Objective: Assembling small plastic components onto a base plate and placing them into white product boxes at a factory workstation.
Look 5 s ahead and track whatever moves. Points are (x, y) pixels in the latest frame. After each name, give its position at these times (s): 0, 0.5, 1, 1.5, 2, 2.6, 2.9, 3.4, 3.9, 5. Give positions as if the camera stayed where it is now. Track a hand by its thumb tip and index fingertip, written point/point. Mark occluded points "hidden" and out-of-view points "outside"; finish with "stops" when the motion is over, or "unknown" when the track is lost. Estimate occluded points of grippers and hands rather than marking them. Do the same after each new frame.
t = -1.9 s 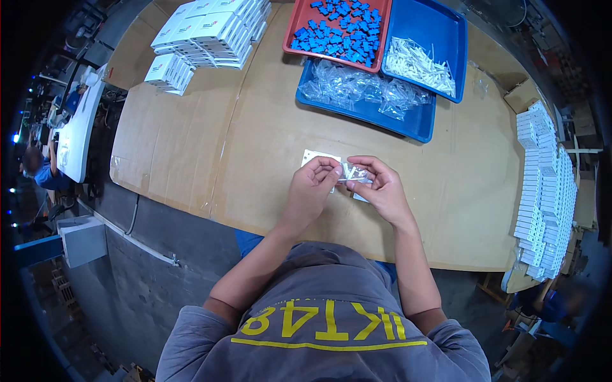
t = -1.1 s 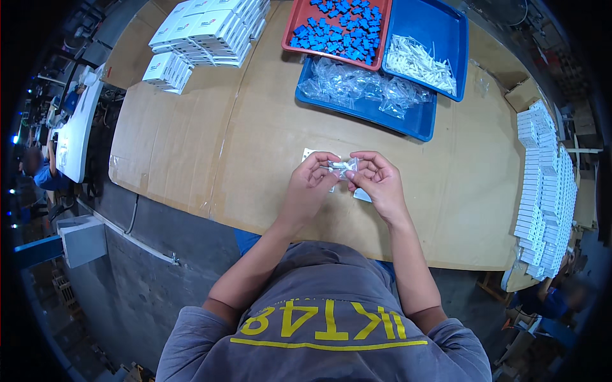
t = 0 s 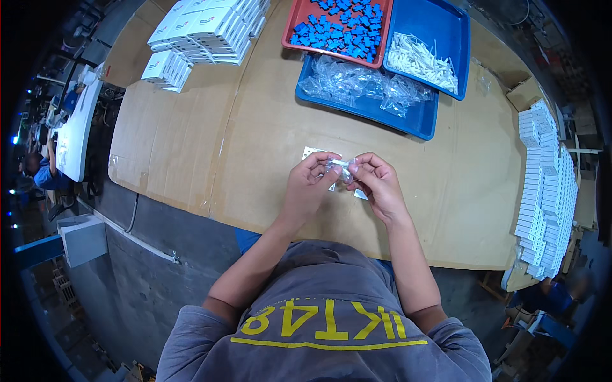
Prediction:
right hand: (353, 168)/(352, 163) (347, 176)/(347, 155) (348, 173)/(350, 159) (347, 175)/(344, 165) (353, 175)/(353, 171) (347, 182)/(348, 182) (345, 176)/(346, 180) (349, 175)/(347, 170) (346, 179)/(343, 169) (339, 186)/(338, 167)

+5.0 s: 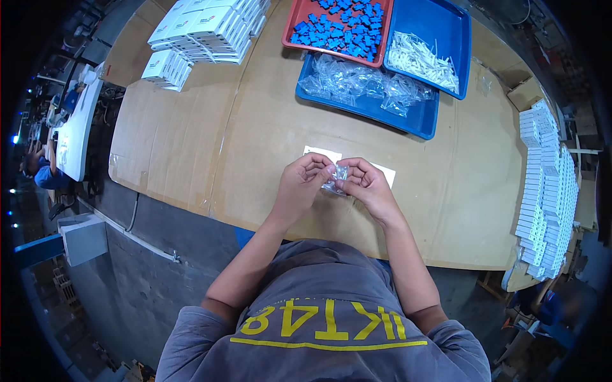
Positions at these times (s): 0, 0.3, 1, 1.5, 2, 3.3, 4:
small clear plastic bag of parts: (337, 180) (337, 180) (333, 176) (336, 170) (337, 170) (320, 170) (318, 174)
left hand: (332, 171)/(331, 166) (330, 173)/(329, 168) (326, 168)/(326, 162) (320, 162)/(322, 160) (328, 175)/(331, 162) (309, 169)/(311, 163) (308, 183)/(309, 171)
right hand: (339, 186)/(338, 166) (340, 187)/(337, 169) (339, 183)/(337, 168) (346, 177)/(347, 158) (351, 172)/(351, 161) (334, 174)/(335, 168) (329, 176)/(331, 175)

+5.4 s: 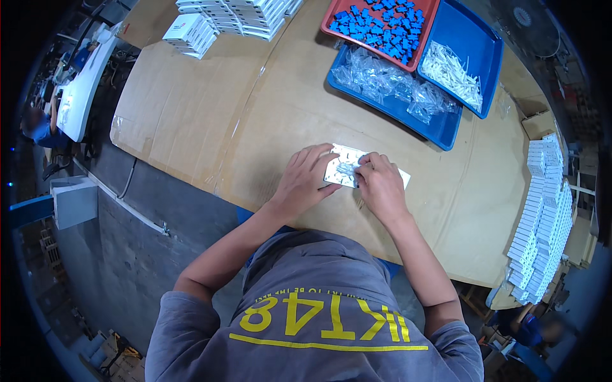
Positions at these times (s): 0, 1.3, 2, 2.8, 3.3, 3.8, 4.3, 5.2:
small blue plastic connector: hidden hidden (444, 28) (386, 181) (363, 161) (342, 156) stops
left hand: (338, 185)/(337, 156) (349, 178)/(342, 141) (348, 178)/(342, 143) (335, 191)/(335, 143) stops
right hand: (361, 178)/(359, 174) outside (446, 42)/(451, 22) (383, 186)/(388, 170) (360, 169)/(370, 153) (344, 164)/(347, 149) (343, 165)/(346, 153) (337, 175)/(340, 159)

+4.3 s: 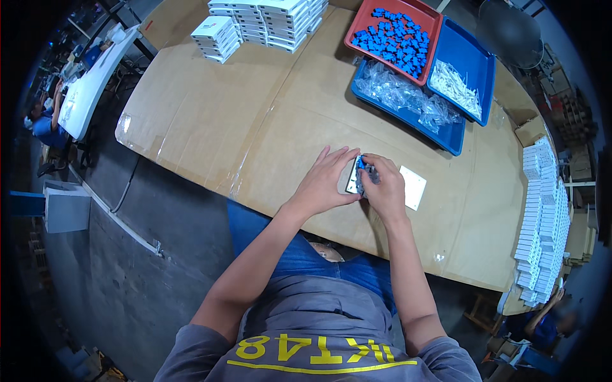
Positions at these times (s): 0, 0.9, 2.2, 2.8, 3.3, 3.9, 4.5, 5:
small clear plastic bag of parts: hidden hidden (362, 179) (349, 182) (357, 187) (369, 194) (373, 201) (373, 206)
white square plastic base plate: (358, 175) (354, 177) (362, 178) (350, 186) (357, 190) (369, 200) (373, 206) (374, 212)
white square plastic lid with logo: (408, 187) (408, 187) (407, 189) (403, 189) (423, 180) (428, 176) (395, 183) (389, 193)
small blue plastic connector: (361, 162) (362, 163) (361, 157) (372, 190) (377, 205) (392, 215) (395, 221) (394, 225)
right hand: (364, 172)/(367, 160) (360, 181)/(362, 166) (406, 207)/(411, 187) (399, 196)/(415, 177) (425, 187)/(428, 165) (458, 169)/(425, 148) (402, 192)/(389, 171) (392, 202)/(381, 183)

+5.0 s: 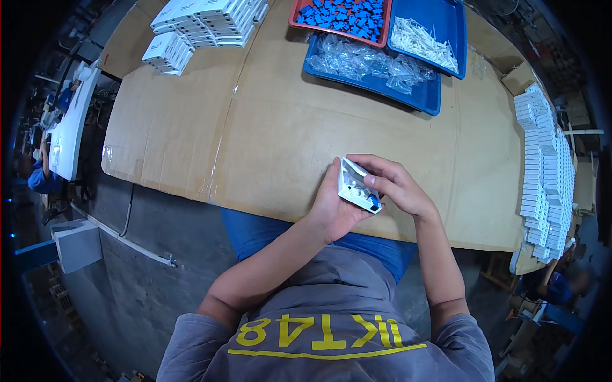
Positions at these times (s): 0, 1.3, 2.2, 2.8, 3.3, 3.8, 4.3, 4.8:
small clear plastic bag of parts: (356, 181) (353, 181) (353, 175) (353, 170) (361, 170) (358, 168) (363, 166) (363, 171)
white square plastic base plate: (358, 187) (353, 187) (339, 181) (354, 176) (362, 175) stops
white square plastic lid with logo: (360, 169) (356, 168) (350, 177) (370, 155) (373, 144) (366, 155) stops
small blue plastic connector: (374, 201) (368, 201) (370, 197) (371, 194) (379, 191) stops
left hand: (336, 160)/(370, 161) (336, 162)/(366, 165) (322, 152)/(351, 156) (328, 145)/(366, 150) (337, 146)/(373, 147) (337, 143)/(373, 143) (344, 144)/(377, 149) (343, 148)/(373, 156)
right hand: (363, 179)/(350, 159) (356, 168)/(344, 164) (350, 204)/(346, 163) (373, 185)/(370, 135) (388, 149)/(365, 132) (371, 165)/(356, 143) (375, 152)/(358, 147) (374, 153)/(357, 151)

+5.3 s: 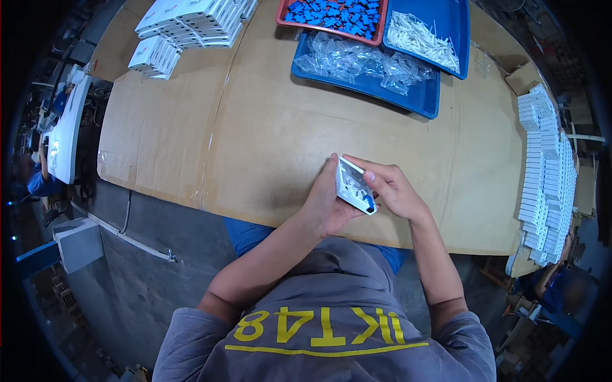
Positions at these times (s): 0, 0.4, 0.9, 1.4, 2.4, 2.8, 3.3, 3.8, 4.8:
white square plastic base plate: (353, 187) (341, 184) (354, 188) (369, 188) (368, 181) (370, 188) (367, 188) (359, 182) (358, 171)
white square plastic lid with logo: (358, 168) (356, 182) (357, 188) (368, 197) (368, 192) (370, 198) (367, 196) (359, 190) (358, 181)
left hand: (333, 156)/(364, 163) (321, 150)/(359, 154) (357, 165)/(365, 155) (365, 199)/(372, 174) (363, 204)/(369, 170) (362, 209)/(372, 180) (362, 207)/(372, 178) (348, 201)/(354, 175) (356, 187)/(354, 163)
right hand: (360, 174)/(345, 164) (350, 213)/(348, 163) (363, 208)/(365, 156) (387, 195)/(386, 173) (369, 203)/(374, 171) (369, 211)/(375, 181) (367, 209)/(372, 181) (363, 199)/(370, 166) (364, 189)/(376, 164)

